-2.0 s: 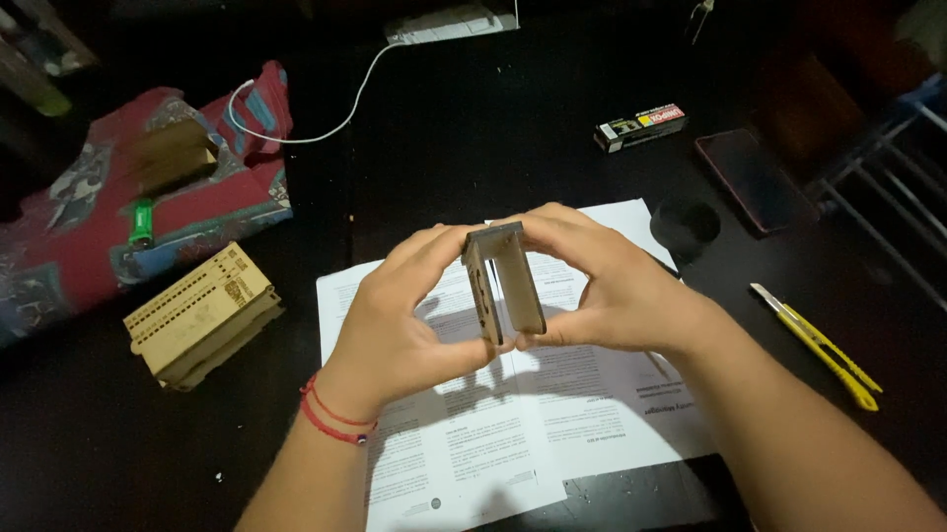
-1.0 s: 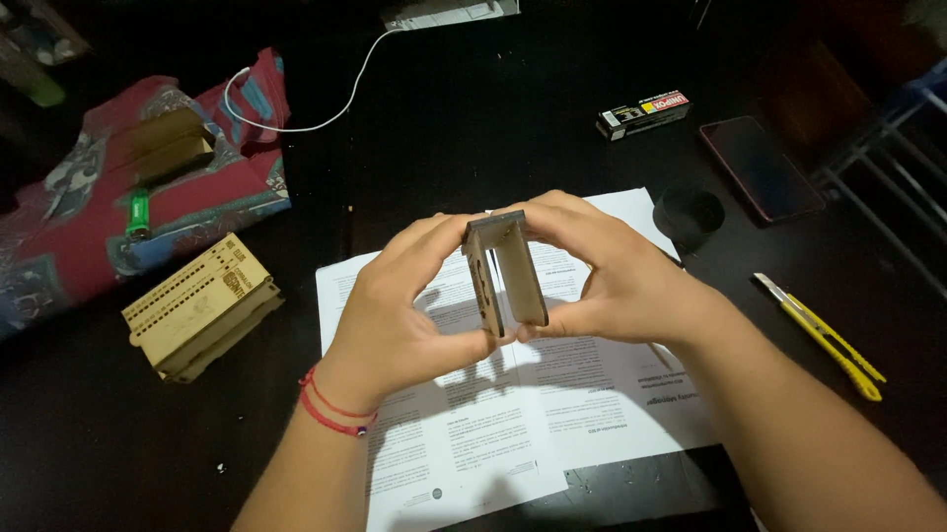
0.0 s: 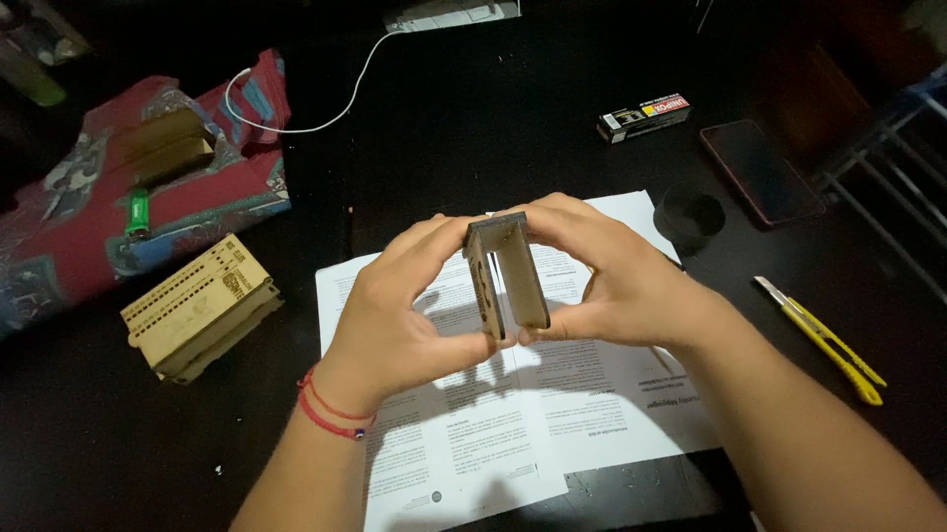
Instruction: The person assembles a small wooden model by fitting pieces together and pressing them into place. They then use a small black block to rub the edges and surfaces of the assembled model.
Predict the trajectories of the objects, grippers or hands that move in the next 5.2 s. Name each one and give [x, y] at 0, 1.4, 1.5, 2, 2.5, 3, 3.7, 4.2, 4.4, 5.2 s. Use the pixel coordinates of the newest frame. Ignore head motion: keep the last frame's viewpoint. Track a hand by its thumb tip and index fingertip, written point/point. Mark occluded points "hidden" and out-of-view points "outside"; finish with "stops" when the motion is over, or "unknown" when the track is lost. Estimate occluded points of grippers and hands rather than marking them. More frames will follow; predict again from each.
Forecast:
left hand: [507, 333]/[494, 224] [511, 332]/[499, 226] [506, 333]/[495, 224] [511, 332]/[494, 226] [515, 334]/[499, 221] [522, 303]/[502, 241] [518, 287]/[499, 250] [521, 285]/[501, 251] [515, 283]/[497, 252] [505, 268]/[493, 261]
right hand: [515, 342]/[487, 230] [512, 345]/[483, 231] [514, 345]/[484, 229] [513, 346]/[488, 230] [519, 335]/[493, 230] [502, 294]/[493, 238] [503, 278]/[500, 251] [500, 278]/[500, 249] [500, 278]/[498, 253] [491, 261]/[494, 261]

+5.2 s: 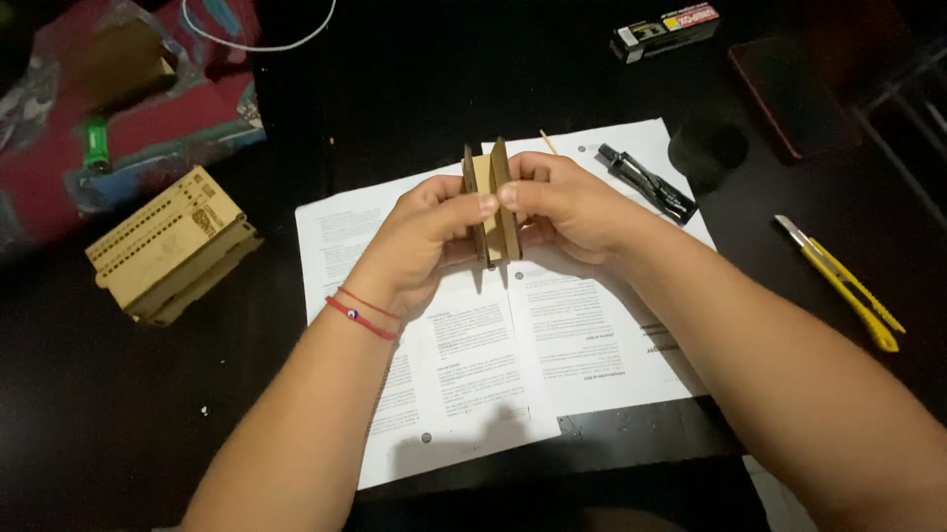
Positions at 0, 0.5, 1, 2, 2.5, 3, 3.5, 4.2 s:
left hand: [503, 199]/[490, 194] [512, 182]/[510, 190] stops

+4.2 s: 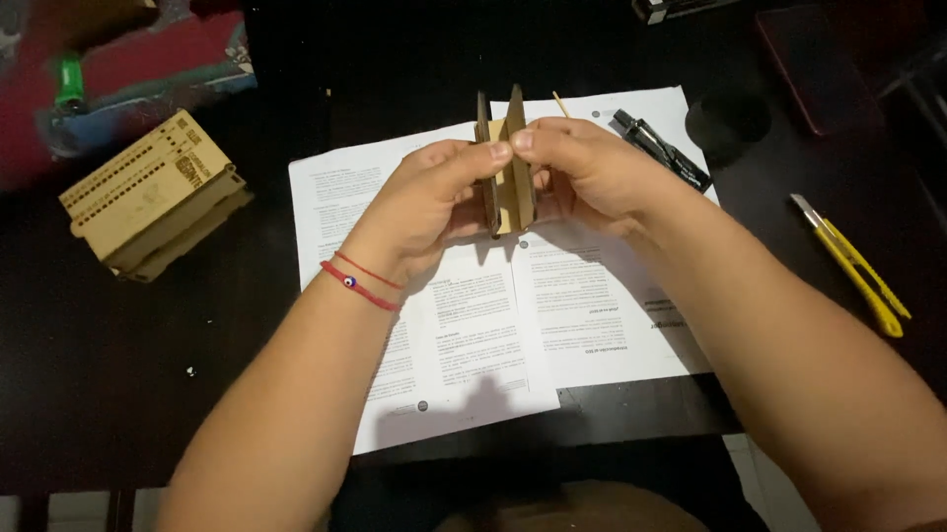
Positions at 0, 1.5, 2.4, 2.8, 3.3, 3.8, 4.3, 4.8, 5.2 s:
small wooden holder engraved with 3 and QR code: [505, 166] [502, 166] [506, 169] [504, 165] [508, 156] [533, 198] [531, 189] [526, 154] [525, 154]
left hand: [528, 139]/[523, 157] [523, 139]/[516, 158] [513, 146]/[488, 163] [511, 146]/[492, 163] [527, 192]/[509, 113] [536, 271]/[529, 89] [530, 264]/[528, 100] [508, 210]/[513, 114] [516, 204]/[514, 100]
right hand: [507, 140]/[508, 159] [502, 136]/[509, 161] [505, 147]/[534, 160] [507, 147]/[533, 160] [512, 182]/[497, 119] [531, 274]/[525, 113] [529, 269]/[512, 110] [521, 228]/[531, 109] [518, 228]/[530, 100]

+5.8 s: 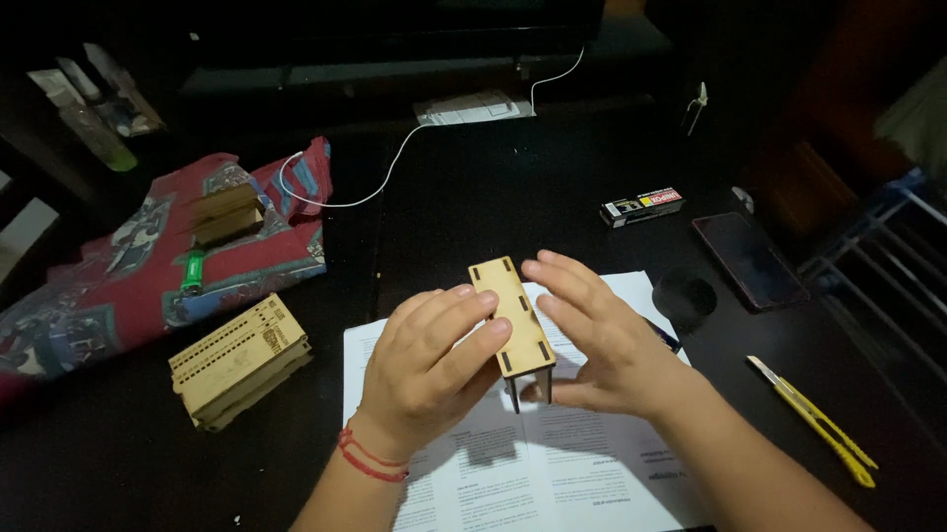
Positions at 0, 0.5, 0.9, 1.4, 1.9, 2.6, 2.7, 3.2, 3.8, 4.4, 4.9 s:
small wooden holder engraved with 3 and QR code: [512, 325] [513, 325] [511, 313] [496, 316] [496, 302] [527, 311] [531, 310] [462, 295] [342, 282] [359, 277] [341, 286]
left hand: [499, 345]/[501, 329] [503, 344]/[503, 325] [529, 370]/[495, 270] [500, 310]/[482, 290] [525, 338]/[458, 262] [491, 308]/[499, 283] [496, 317]/[499, 284] [430, 296]/[410, 251] [337, 280]/[341, 237] [383, 301]/[346, 242] [371, 277]/[354, 236]
right hand: [522, 400]/[540, 305] [586, 436]/[560, 253] [578, 394]/[541, 253] [536, 331]/[523, 259] [533, 314]/[532, 276] [561, 297]/[554, 292] [564, 293]/[559, 289] [574, 278]/[566, 271] [540, 321]/[528, 320] [526, 328]/[519, 328] [514, 343]/[506, 339]

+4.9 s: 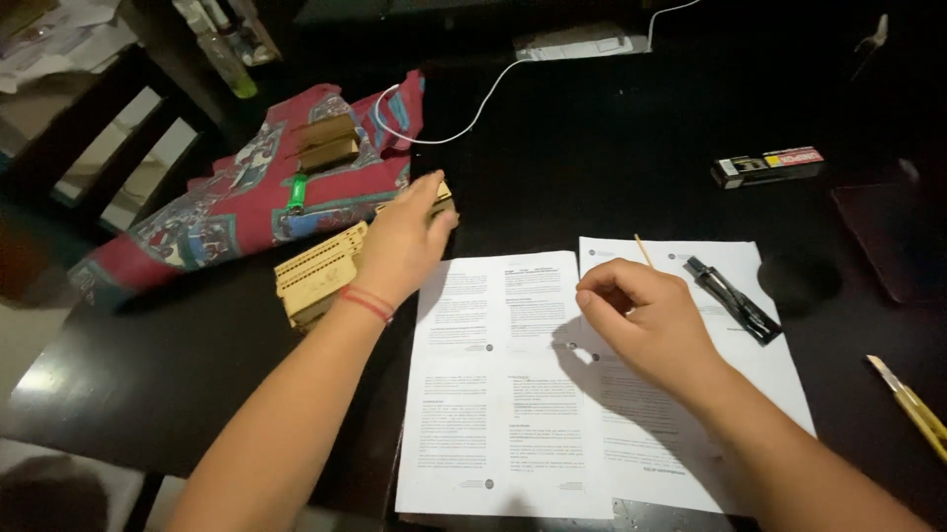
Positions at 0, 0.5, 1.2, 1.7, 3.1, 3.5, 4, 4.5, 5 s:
flat wooden box with rows of holes: [324, 270] [324, 270] [324, 270] [333, 271] [538, 318] [551, 306] [562, 310] [570, 312] [571, 319]
curled black sandpaper piece: [800, 278] [800, 278] [800, 278] [800, 278] [800, 278] [768, 225] [638, 267] [581, 317] [632, 274]
left hand: [451, 215]/[438, 173] [566, 305]/[562, 288] [413, 284]/[417, 266] [346, 307]/[322, 224] [513, 278]/[556, 308] [531, 268]/[583, 288] [539, 271]/[579, 320] [546, 274]/[588, 314] [550, 280]/[587, 320]
right hand: [586, 298]/[578, 293] [571, 312]/[563, 313] [580, 335]/[567, 351] [557, 345]/[550, 357] [700, 222]/[715, 230] [773, 250]/[764, 211] [654, 305]/[598, 274] [633, 331]/[582, 302] [641, 314]/[615, 277]

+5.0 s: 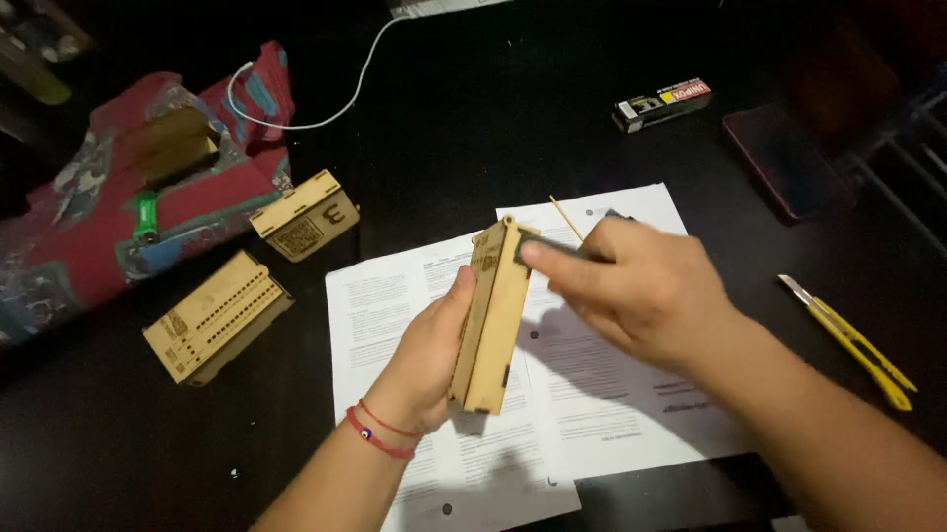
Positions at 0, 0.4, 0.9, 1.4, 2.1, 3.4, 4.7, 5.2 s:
flat wooden box with rows of holes: [493, 316] [494, 319] [489, 326] [490, 330] [485, 327] [479, 294] [501, 326] [507, 339]
curled black sandpaper piece: [550, 248] [550, 259] [573, 244] [550, 269] [543, 257] [486, 313] [512, 345] [526, 301]
left hand: [465, 268]/[513, 301] [467, 267]/[511, 309] [473, 270]/[506, 323] [471, 272]/[511, 330] [468, 270]/[504, 322] [450, 262]/[494, 296] [445, 299]/[540, 296] [516, 405]/[535, 269]
right hand: [567, 286]/[533, 254] [562, 290]/[530, 265] [571, 286]/[546, 252] [564, 299]/[534, 272] [566, 293]/[529, 254] [535, 334]/[493, 303] [503, 381]/[474, 359] [544, 348]/[512, 309]

